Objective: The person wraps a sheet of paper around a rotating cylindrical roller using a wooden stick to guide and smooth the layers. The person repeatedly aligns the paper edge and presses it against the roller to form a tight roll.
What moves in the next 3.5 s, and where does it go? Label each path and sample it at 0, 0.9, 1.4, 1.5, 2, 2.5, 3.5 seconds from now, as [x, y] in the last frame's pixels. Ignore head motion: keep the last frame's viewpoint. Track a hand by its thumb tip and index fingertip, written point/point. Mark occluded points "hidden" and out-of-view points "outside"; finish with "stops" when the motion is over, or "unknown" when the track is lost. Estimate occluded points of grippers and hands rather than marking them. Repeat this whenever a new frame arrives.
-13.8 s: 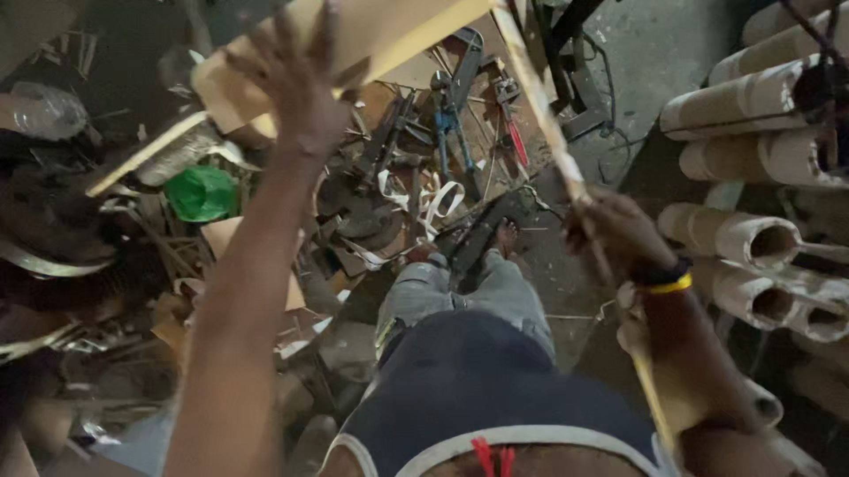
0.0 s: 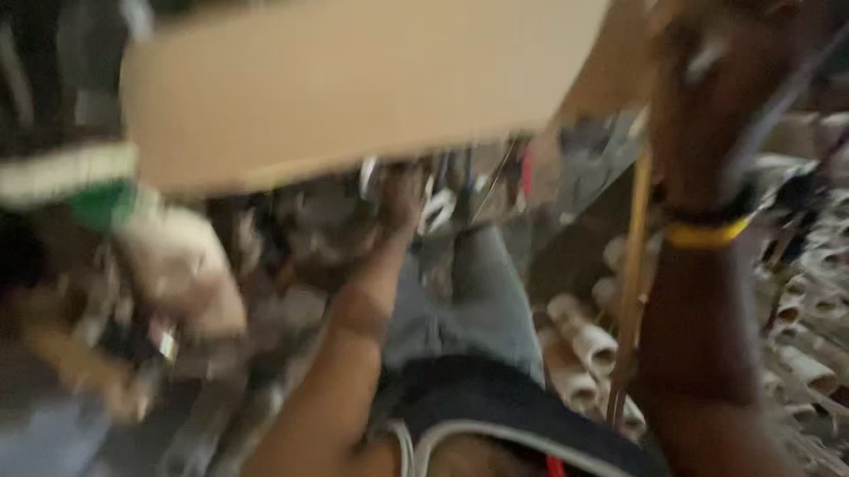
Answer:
tan paper sheet roll: hidden outside outside outside [549, 41] [535, 78] [429, 26]
long thin wooden stick: hidden [733, 209] hidden hidden hidden hidden [634, 237]
dark metal hammering tool: hidden [389, 123] outside outside outside outside hidden
left hand: [422, 167]/[406, 149] [370, 159]/[362, 60] outside outside outside outside [442, 205]/[425, 165]

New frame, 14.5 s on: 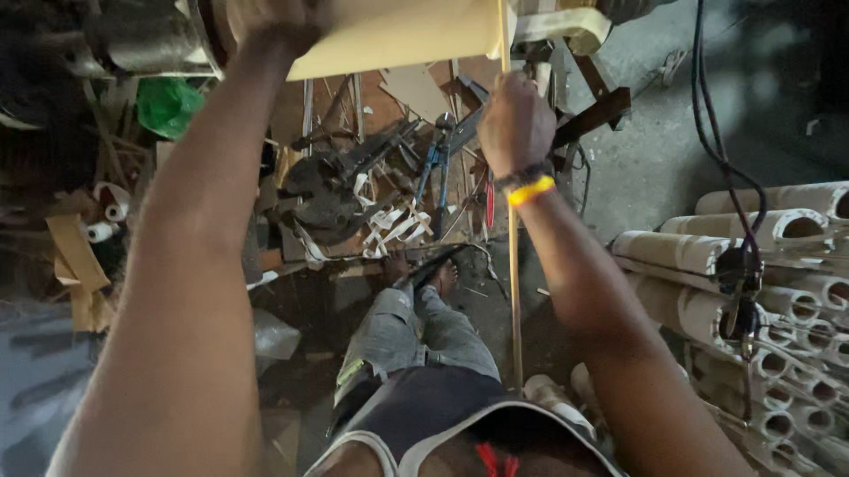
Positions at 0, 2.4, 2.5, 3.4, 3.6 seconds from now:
long thin wooden stick: [513, 238] [507, 273] [509, 287] [500, 470] outside
right hand: [496, 78]/[503, 86] [493, 103]/[498, 121] [493, 116]/[500, 131] outside outside

